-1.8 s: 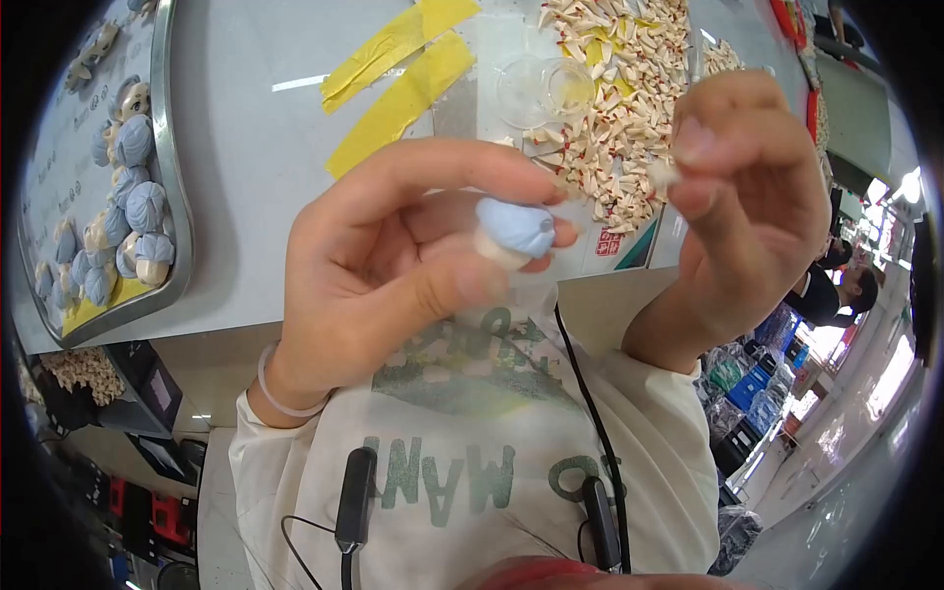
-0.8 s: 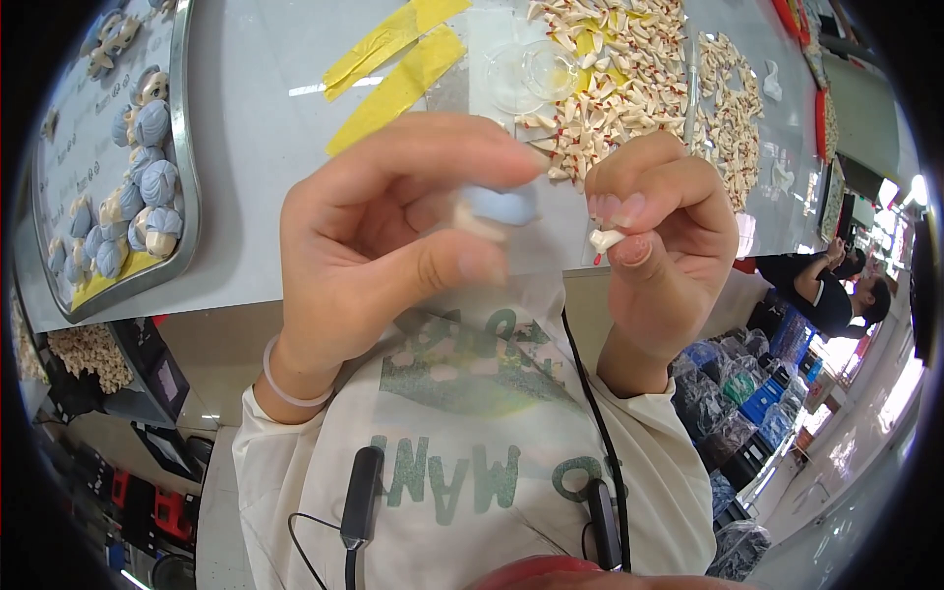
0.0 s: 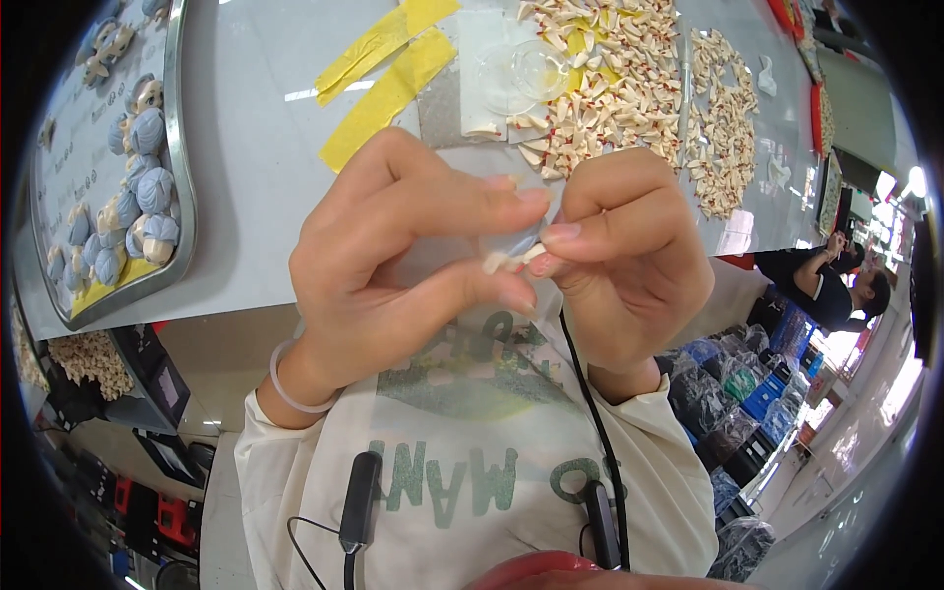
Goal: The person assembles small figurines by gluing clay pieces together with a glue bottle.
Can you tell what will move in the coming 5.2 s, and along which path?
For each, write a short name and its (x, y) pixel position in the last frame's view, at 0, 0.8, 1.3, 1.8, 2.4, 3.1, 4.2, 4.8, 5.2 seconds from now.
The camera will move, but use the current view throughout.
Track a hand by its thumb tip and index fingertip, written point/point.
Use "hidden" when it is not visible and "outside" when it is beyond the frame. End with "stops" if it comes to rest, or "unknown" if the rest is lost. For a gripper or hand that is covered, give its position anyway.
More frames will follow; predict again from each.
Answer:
blue-haired figurine head: (510, 246) (483, 199) (484, 196) (489, 209) (501, 226) (459, 202) (472, 217) hidden hidden
small cream pointed ear piece: (527, 257) (479, 218) (462, 212) (467, 219) (501, 243) (415, 201) hidden hidden hidden
small cream pointed ear piece: hidden hidden hidden hidden (662, 95) (576, 130) (517, 222) hidden hidden
left hand: (531, 304)/(516, 208) (506, 259)/(488, 154) (501, 239)/(492, 153) (500, 254)/(506, 168) (506, 274)/(506, 186) (505, 309)/(482, 171) (504, 307)/(486, 168) unknown
right hand: (525, 245)/(569, 250) (711, 188)/(716, 158) (653, 132)/(655, 113) (663, 119)/(660, 105) (670, 104)/(683, 77) (601, 125)/(611, 91) (515, 242)/(550, 199) (610, 226)/(625, 191) (624, 223)/(631, 201)

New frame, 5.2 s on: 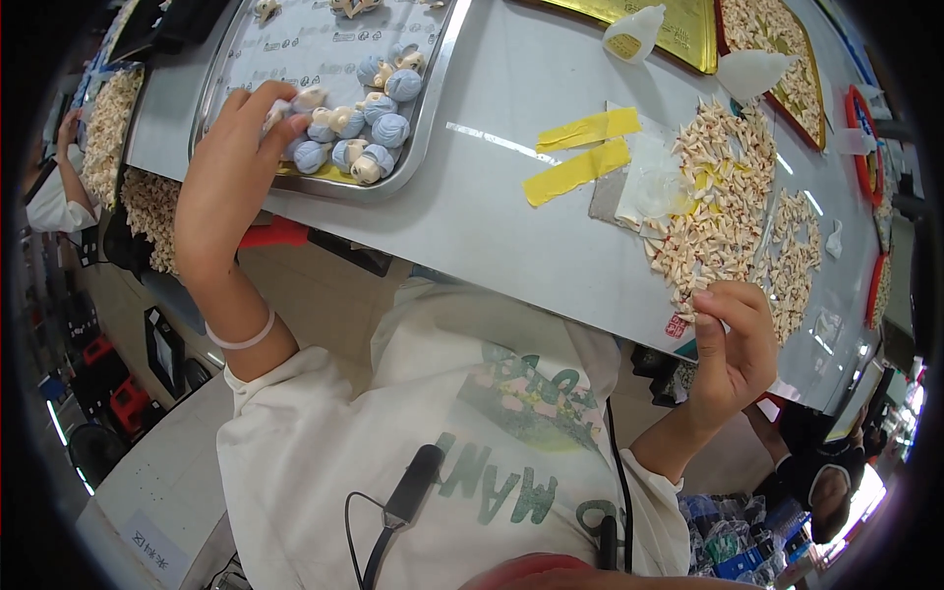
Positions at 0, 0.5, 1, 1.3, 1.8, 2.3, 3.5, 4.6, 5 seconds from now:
blue-haired figurine head: (277, 117) (313, 103) (263, 88) (327, 150) (622, 304) (617, 304) (631, 314) (624, 276) (619, 283)
small cream pointed ear piece: hidden hidden hidden hidden hidden hidden (759, 250) (698, 236) (647, 301)
left hand: (298, 115)/(288, 92) (312, 112)/(315, 89) (267, 98)/(269, 71) (328, 169)/(330, 116) (617, 334)/(631, 290) (612, 337)/(623, 286) (617, 327)/(653, 298) (624, 339)/(641, 257) (617, 334)/(631, 255)
right hand: (697, 312)/(707, 296) (742, 312)/(746, 299) (768, 248)/(771, 232) (760, 239)/(765, 240) (763, 243)/(772, 245) (760, 261)/(762, 256) (759, 254)/(771, 240) (700, 238)/(721, 224) (642, 307)/(670, 293)

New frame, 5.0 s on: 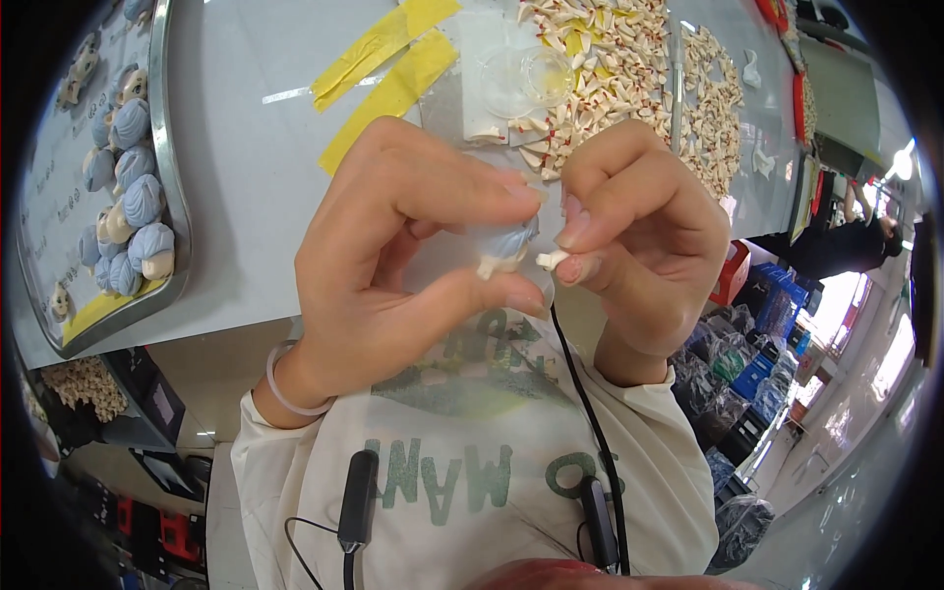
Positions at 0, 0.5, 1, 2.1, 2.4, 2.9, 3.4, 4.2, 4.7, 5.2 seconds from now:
blue-haired figurine head: (501, 245) (480, 198) (474, 185) (511, 219) (511, 208) (495, 199) (494, 201) (481, 201) (497, 191) (463, 214)
small cream pointed ear piece: (552, 260) (600, 245) (595, 226) (541, 229) (545, 226) (516, 215) (514, 218) (524, 201) hidden hidden
small cream pointed ear piece: hidden hidden hidden hidden hidden hidden hidden hidden (754, 180) (697, 110)
left hand: (527, 307)/(503, 204) (536, 251)/(497, 138) (490, 247)/(449, 109) (512, 255)/(503, 167) (499, 244)/(496, 155) (499, 233)/(468, 136) (501, 237)/(469, 138) (475, 246)/(465, 152) (500, 229)/(493, 129) (488, 300)/(484, 183)
right hand: (548, 272)/(583, 234) (593, 253)/(612, 218) (605, 235)/(621, 201) (529, 232)/(570, 223) (716, 170)/(740, 147) (715, 158)/(721, 148) (746, 166)/(751, 158) (796, 225)/(783, 190) (772, 207)/(759, 170) (696, 117)/(709, 95)

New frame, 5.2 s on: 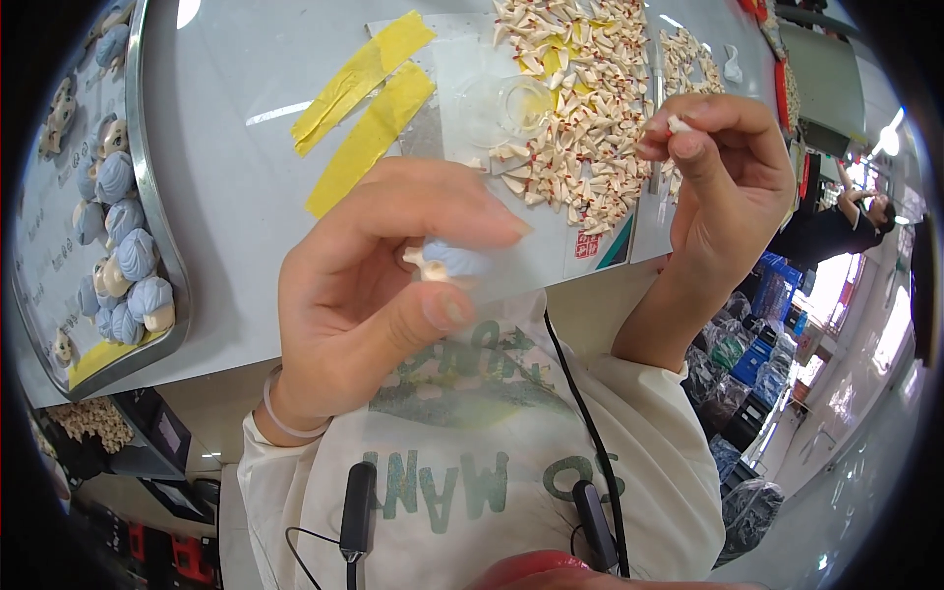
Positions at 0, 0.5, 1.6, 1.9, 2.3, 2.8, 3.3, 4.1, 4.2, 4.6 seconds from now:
blue-haired figurine head: (448, 261) (470, 262) (477, 280) (486, 265) (50, 155) hidden hidden hidden hidden hidden
blue-haired figurine head: hidden hidden hidden hidden hidden (109, 190) (75, 224) (54, 336) (137, 354) (448, 287)
small cream pointed ear piece: (679, 125) (544, 111) (504, 276) (510, 273) hidden hidden hidden hidden hidden hidden
left hand: (477, 346)/(467, 225) (489, 343)/(489, 214) (490, 299)/(477, 232) (501, 310)/(501, 236) (67, 155)/(75, 102) (112, 206)/(103, 154) (92, 254)/(77, 197) (66, 339)/(45, 320) (149, 377)/(107, 359) (462, 326)/(422, 258)
right hand: (677, 133)/(690, 110) (557, 108)/(565, 87) (484, 274)/(536, 264) (538, 267)/(579, 232) (576, 250)/(607, 212) (611, 246)/(631, 235) (690, 206)/(702, 196) (708, 159)/(711, 147) (721, 166)/(725, 155) (741, 185)/(744, 171)

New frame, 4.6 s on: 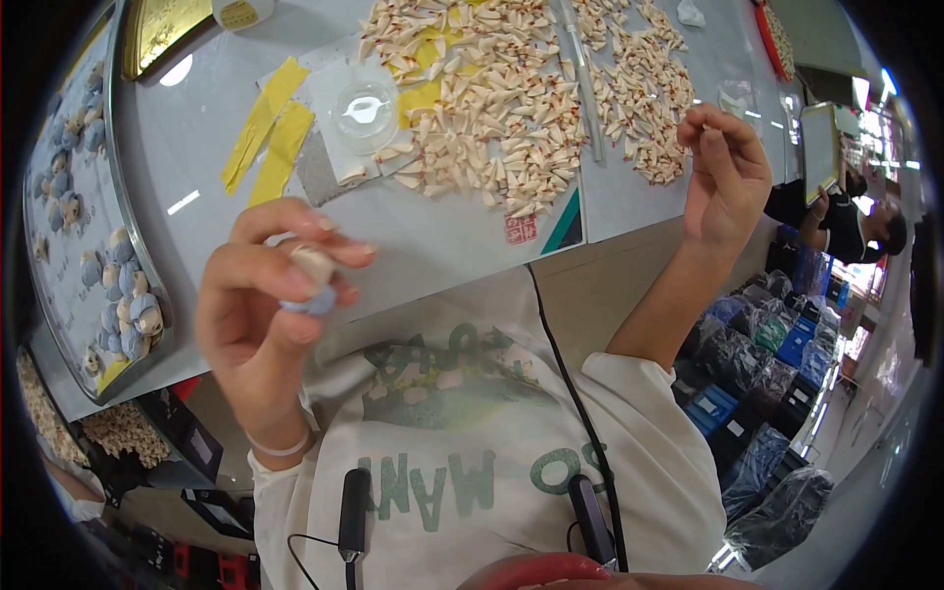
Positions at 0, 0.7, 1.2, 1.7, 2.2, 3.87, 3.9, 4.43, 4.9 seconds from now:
blue-haired figurine head: (308, 282) (297, 250) (284, 246) (346, 255) (368, 251) (355, 246) (354, 245) (364, 245) (373, 274)
small cream pointed ear piece: hidden (554, 84) (398, 98) (426, 140) (403, 275) (364, 263) (363, 263) (364, 262) (366, 286)
small cream pointed ear piece: hidden hidden hidden hidden hidden hidden hidden (552, 108) (394, 90)
left hand: (307, 313)/(296, 261) (305, 288)/(312, 194) (297, 302)/(313, 198) (368, 293)/(349, 214) (403, 304)/(358, 210) (396, 289)/(337, 207) (396, 290)/(337, 206) (388, 280)/(350, 210) (398, 314)/(367, 244)
right hand: (708, 131)/(710, 114) (557, 87)/(564, 53) (421, 85)/(400, 67) (417, 158)/(439, 102) (396, 306)/(434, 244) (521, 119)/(512, 108) (526, 116)/(518, 103) (559, 113)/(564, 75) (418, 75)/(382, 66)

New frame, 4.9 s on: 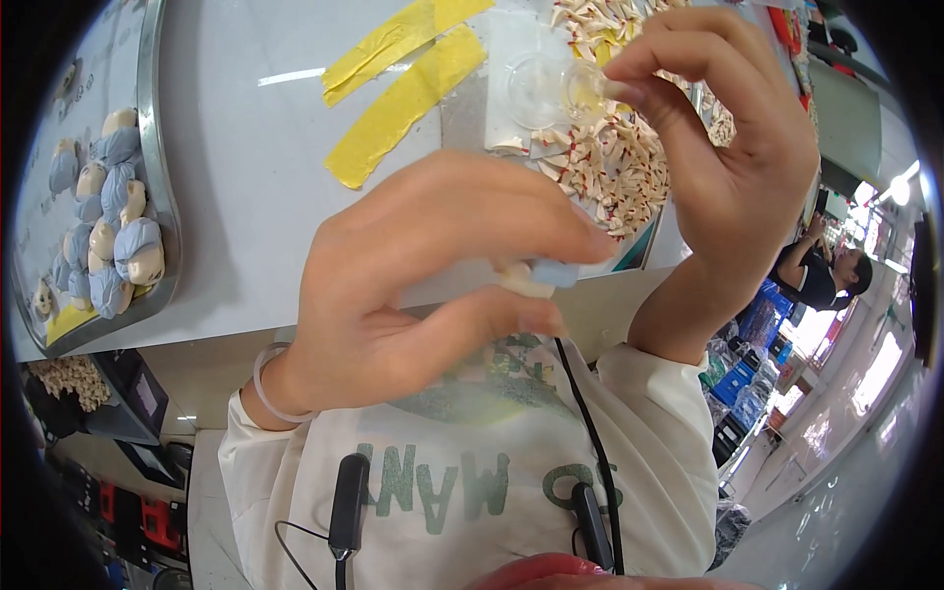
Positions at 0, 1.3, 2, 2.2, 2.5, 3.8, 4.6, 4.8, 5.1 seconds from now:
blue-haired figurine head: (537, 274) (519, 280) (154, 173) hidden hidden hidden hidden hidden hidden
small cream pointed ear piece: (611, 90) (564, 260) hidden hidden hidden hidden hidden hidden hidden
left hand: (542, 321)/(557, 244) (532, 355)/(536, 234) (188, 210)/(198, 123) unknown
right hand: (631, 87)/(629, 67) (529, 283)/(589, 261) (597, 243)/(620, 218) (590, 240)/(601, 218) (617, 238)/(633, 219) (736, 161)/(742, 152) (755, 154)/(760, 139) (755, 152)/(756, 134) (765, 183)/(771, 161)

